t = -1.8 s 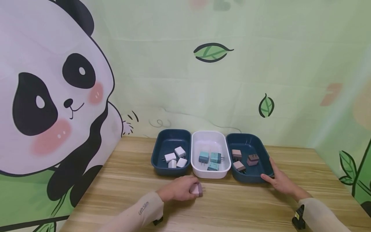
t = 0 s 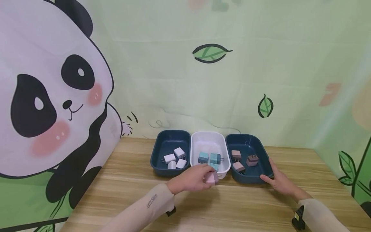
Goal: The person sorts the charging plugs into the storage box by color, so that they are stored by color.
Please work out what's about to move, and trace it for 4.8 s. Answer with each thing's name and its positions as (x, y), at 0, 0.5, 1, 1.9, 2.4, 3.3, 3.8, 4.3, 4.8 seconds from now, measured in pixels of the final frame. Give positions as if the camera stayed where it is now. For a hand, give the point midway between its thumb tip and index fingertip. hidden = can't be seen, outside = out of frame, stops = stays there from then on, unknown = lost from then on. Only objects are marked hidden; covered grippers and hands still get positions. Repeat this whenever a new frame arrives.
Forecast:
pink charging plug: (212, 178) (214, 174) (217, 171) (232, 166) (238, 165) (242, 164) (244, 165) (246, 165) (247, 166)
left hand: (209, 173) (212, 170) (215, 167) (228, 161) (234, 160) (238, 161) (239, 161) (241, 162) (242, 163)

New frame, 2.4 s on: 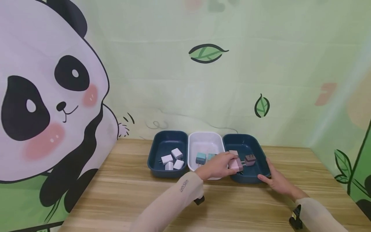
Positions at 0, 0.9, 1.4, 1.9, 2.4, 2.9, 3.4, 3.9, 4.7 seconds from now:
pink charging plug: (236, 165) (240, 164) (242, 165) (243, 165) (245, 166) (246, 167) (245, 172) stops
left hand: (232, 160) (235, 161) (237, 161) (238, 162) (240, 162) (241, 163) (239, 161) (226, 160) (201, 163)

